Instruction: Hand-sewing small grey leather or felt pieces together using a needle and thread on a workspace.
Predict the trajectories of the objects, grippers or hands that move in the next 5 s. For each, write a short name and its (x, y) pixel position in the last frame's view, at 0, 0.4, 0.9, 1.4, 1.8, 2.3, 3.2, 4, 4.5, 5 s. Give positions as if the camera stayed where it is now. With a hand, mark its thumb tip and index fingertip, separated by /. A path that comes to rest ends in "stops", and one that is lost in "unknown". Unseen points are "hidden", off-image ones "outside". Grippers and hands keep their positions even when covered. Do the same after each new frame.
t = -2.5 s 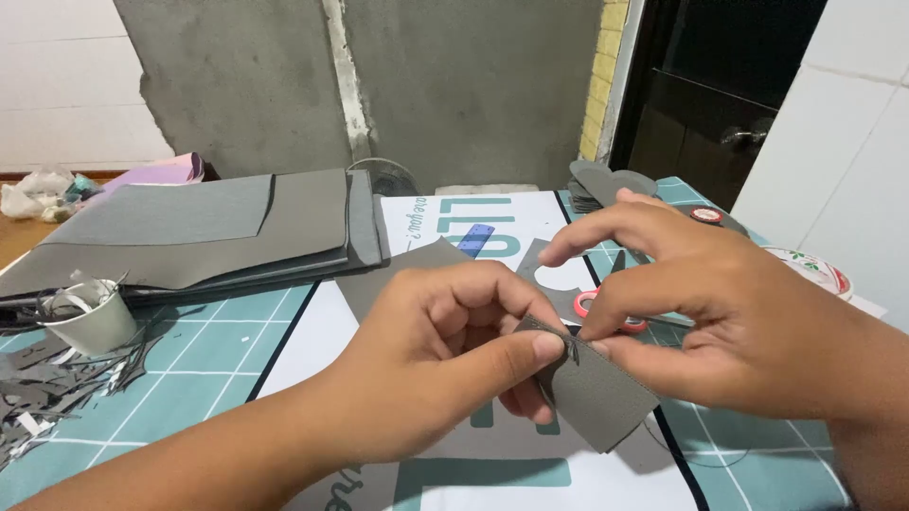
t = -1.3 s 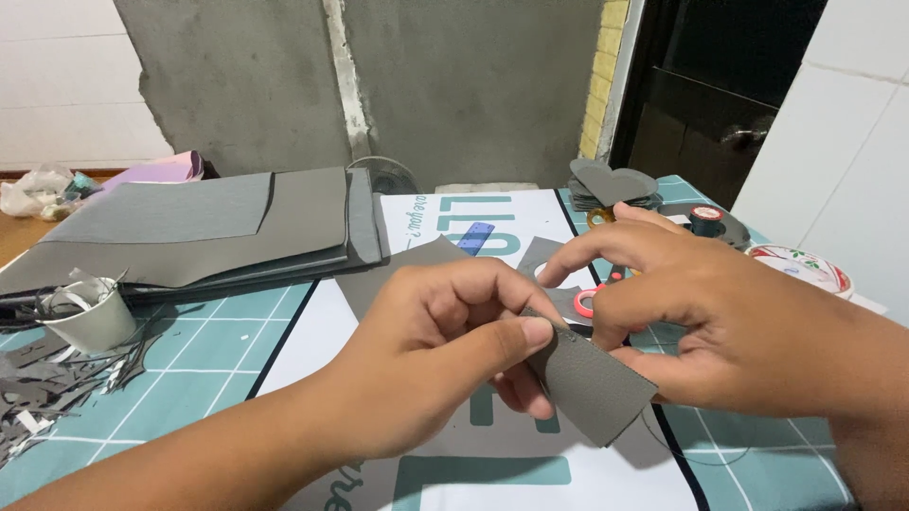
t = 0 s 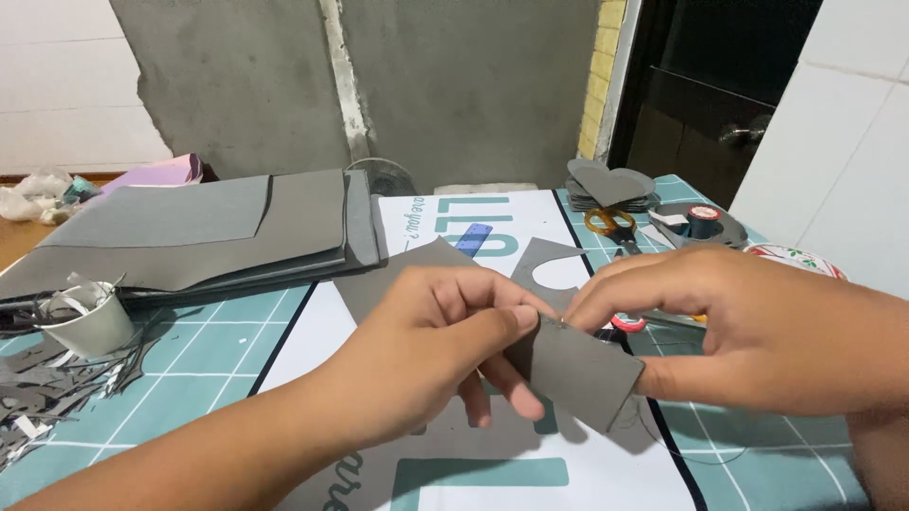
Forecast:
small grey leather piece: (575, 369) (585, 387) (599, 392) (611, 418) (620, 442) (622, 456) (589, 391) (579, 413) (560, 376) (572, 372)
sewing needle with dark thread: (562, 324) (575, 337) (581, 357) (587, 361) (600, 392) (599, 404) hidden hidden hidden (600, 375)
left hand: (532, 308)/(560, 336) (547, 321)/(565, 350) (565, 389)/(572, 383) (565, 380)/(565, 389) (570, 440)/(581, 408) (571, 458)/(592, 431) (552, 343)/(553, 361) (552, 356)/(545, 383) (522, 375)/(536, 361) (503, 375)/(514, 355)
right hand: (609, 372)/(554, 366) (600, 352)/(583, 372) (600, 358)/(595, 377) (606, 357)/(598, 369) (616, 379)/(604, 393) (608, 394)/(619, 418) (588, 346)/(586, 380) (583, 380)/(593, 407) (608, 359)/(548, 325) (627, 418)/(580, 299)

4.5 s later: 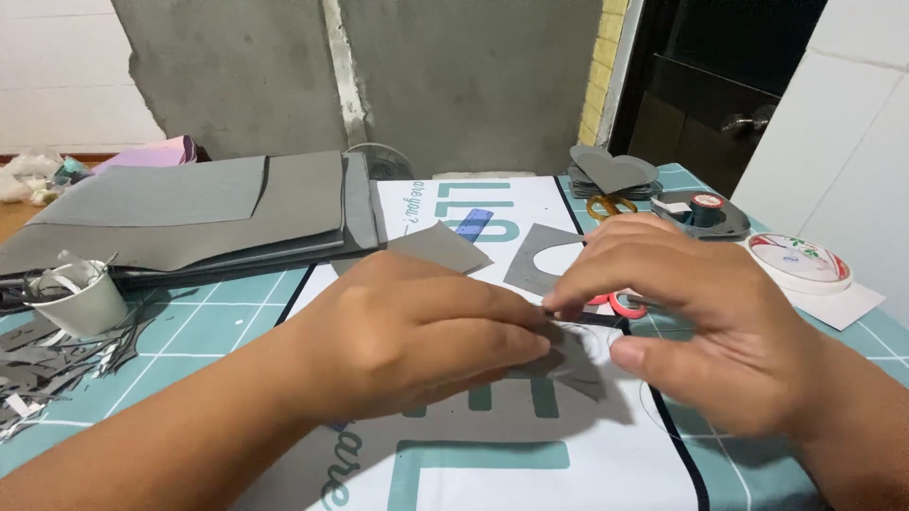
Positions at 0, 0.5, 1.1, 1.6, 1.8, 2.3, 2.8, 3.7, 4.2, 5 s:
small grey leather piece: (565, 358) (580, 353) (580, 341) (539, 262) (558, 263) (573, 274) (573, 290) (515, 264) (554, 296) (553, 294)
sewing needle with dark thread: hidden (609, 356) (617, 349) (575, 327) (588, 324) (598, 344) (608, 355) (575, 293) (618, 278) (626, 272)
left hand: (527, 356)/(541, 342) (509, 354)/(520, 335) (506, 341)/(487, 350) (492, 268)/(471, 289) (512, 279)/(506, 288) (531, 302)/(548, 221) (530, 322)/(571, 226) (504, 295)/(513, 274) (528, 286)/(519, 322) (525, 281)/(511, 316)
right hand: (615, 340)/(553, 307) (633, 400)/(587, 280) (682, 314)/(664, 339) (599, 301)/(641, 346) (596, 280)/(547, 255) (587, 288)/(576, 271) (584, 306)/(586, 301) (586, 284)/(578, 299) (574, 291)/(560, 309) (574, 285)/(568, 313)

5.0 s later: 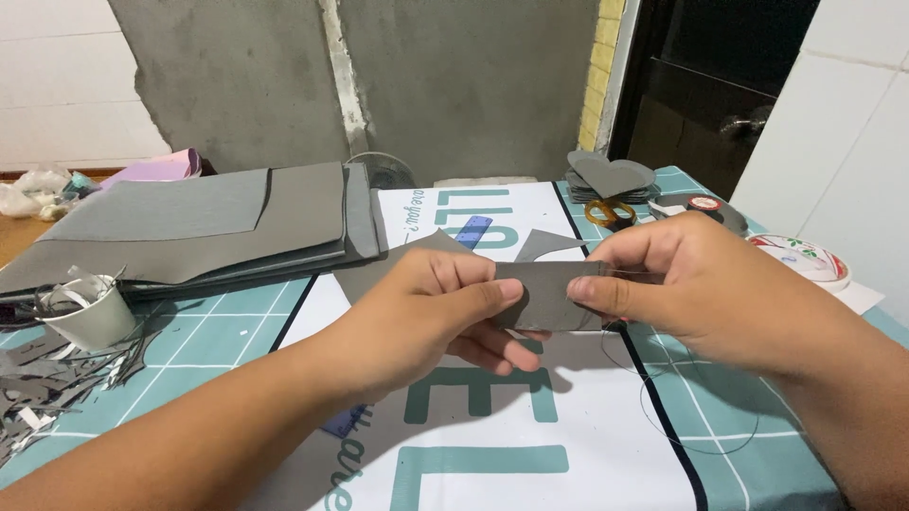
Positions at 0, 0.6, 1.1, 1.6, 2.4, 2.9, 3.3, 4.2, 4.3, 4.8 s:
small grey leather piece: (548, 297) (547, 295) (550, 292) (511, 273) (135, 78) (107, 119) (481, 198) (551, 303) (550, 289) (541, 279)
sewing needle with dark thread: (619, 274) (610, 281) (595, 294) (602, 261) (731, 175) (790, 141) (741, 188) (590, 335) (591, 326) (577, 329)
left hand: (520, 285)/(507, 319) (520, 285)/(522, 320) (521, 281)/(518, 316) (501, 278)/(479, 298) (137, 98)/(150, 113) (108, 131)/(124, 134) (469, 214)/(480, 228) (528, 328)/(564, 311) (529, 326)/(565, 295) (519, 326)/(562, 282)
right hand: (569, 288)/(563, 315) (570, 289)/(583, 321) (571, 281)/(586, 318) (615, 263)/(612, 281) (737, 175)/(742, 176) (794, 140)/(803, 153) (683, 181)/(675, 159) (619, 286)/(595, 296) (627, 303)/(606, 300) (641, 336)/(617, 315)

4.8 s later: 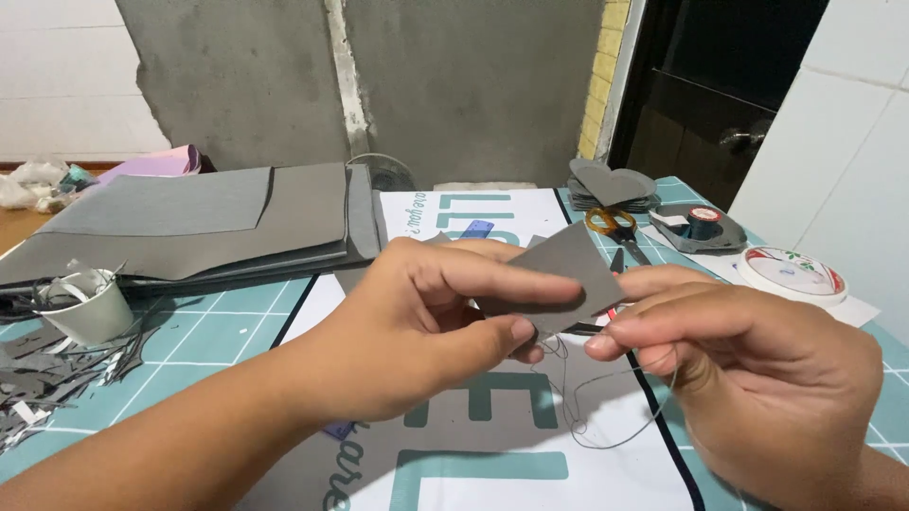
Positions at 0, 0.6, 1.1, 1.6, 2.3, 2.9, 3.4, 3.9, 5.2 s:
small grey leather piece: (551, 285) (543, 290) (543, 288) (544, 291) (546, 296) (546, 311) (544, 297) (540, 290) (534, 295)
sewing needle with dark thread: (585, 336) (569, 340) (569, 338) (570, 338) (572, 343) (561, 349) (566, 333) (567, 328) (562, 327)
left hand: (528, 332)/(572, 289) (532, 348)/(567, 281) (530, 344)/(564, 281) (531, 348)/(569, 285) (533, 357)/(571, 288) (530, 368)/(566, 297) (489, 326)/(570, 291) (478, 289)/(559, 259) (514, 293)/(558, 271)
right hand: (650, 345)/(625, 323) (651, 389)/(587, 371) (627, 399)/(570, 353) (626, 397)/(572, 355) (637, 400)/(578, 375) (622, 383)/(571, 372) (624, 380)/(581, 362) (626, 374)/(576, 346) (603, 358)/(573, 331)

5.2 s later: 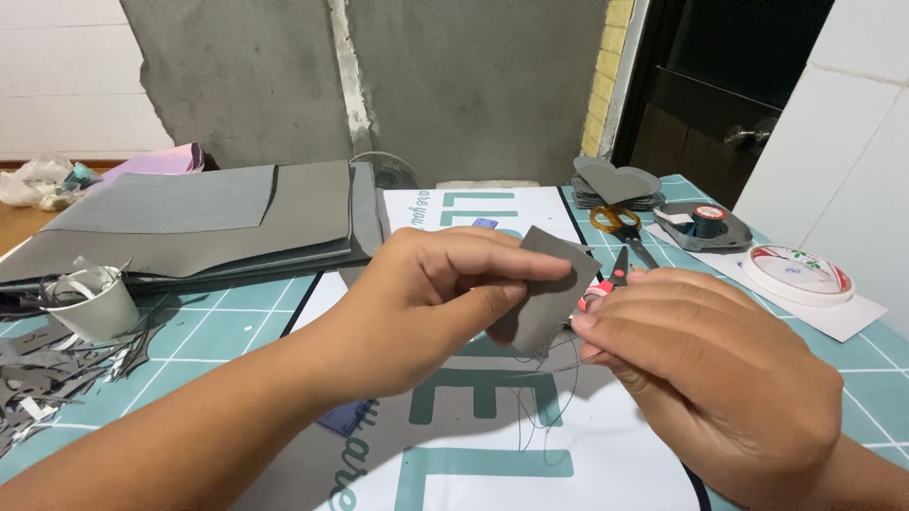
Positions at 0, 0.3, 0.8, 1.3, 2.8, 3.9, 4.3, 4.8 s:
small grey leather piece: (540, 291) (539, 291) (544, 302) (545, 306) (554, 307) (554, 299) (562, 308) (565, 303)
sewing needle with dark thread: (568, 324) (566, 325) (571, 336) (566, 343) (564, 344) (572, 342) (588, 352) (629, 291)
left hand: (520, 289)/(565, 267) (541, 334)/(565, 266) (546, 351)/(577, 278) (548, 361)/(577, 279) (538, 364)/(586, 266) (548, 350)/(582, 266) (557, 369)/(592, 267) (560, 360)/(591, 266)
right hand: (609, 354)/(579, 328) (600, 366)/(582, 341) (588, 364)/(579, 358) (597, 368)/(584, 356) (606, 345)/(567, 347) (579, 341)/(563, 330) (592, 348)/(586, 340) (621, 290)/(581, 291)

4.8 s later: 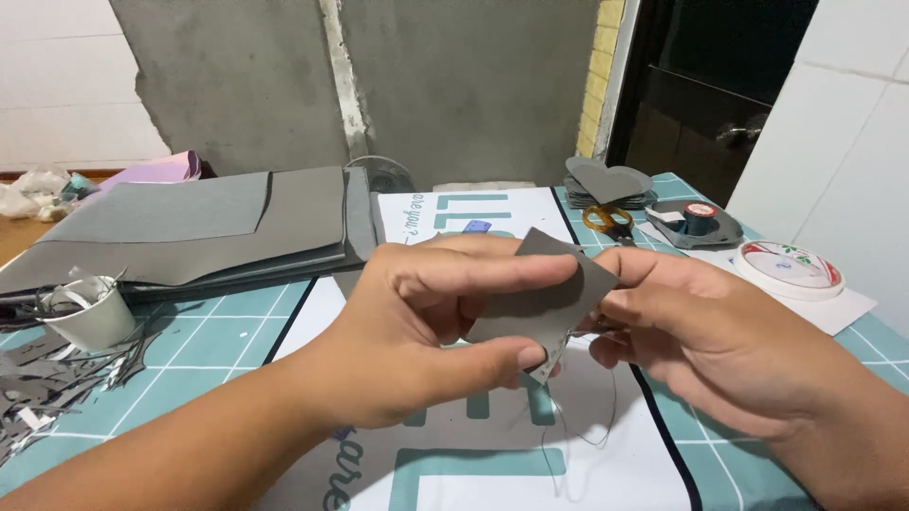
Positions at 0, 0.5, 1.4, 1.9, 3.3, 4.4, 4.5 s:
small grey leather piece: (541, 302) (539, 301) (527, 293) (526, 289) (533, 304) (528, 294) (527, 295)
sewing needle with dark thread: (611, 290) (644, 241) (621, 139) (572, 204) (576, 252) hidden hidden
left hand: (538, 359)/(566, 266) (540, 349)/(571, 259) (526, 336)/(550, 261) (525, 336)/(548, 254) (537, 352)/(564, 273) (530, 347)/(554, 256) (536, 354)/(555, 257)
right hand: (605, 288)/(566, 291) (675, 202)/(666, 211) (628, 141)/(628, 147) (579, 213)/(575, 209) (579, 244)/(575, 257) (568, 322)/(541, 321) (563, 324)/(534, 323)

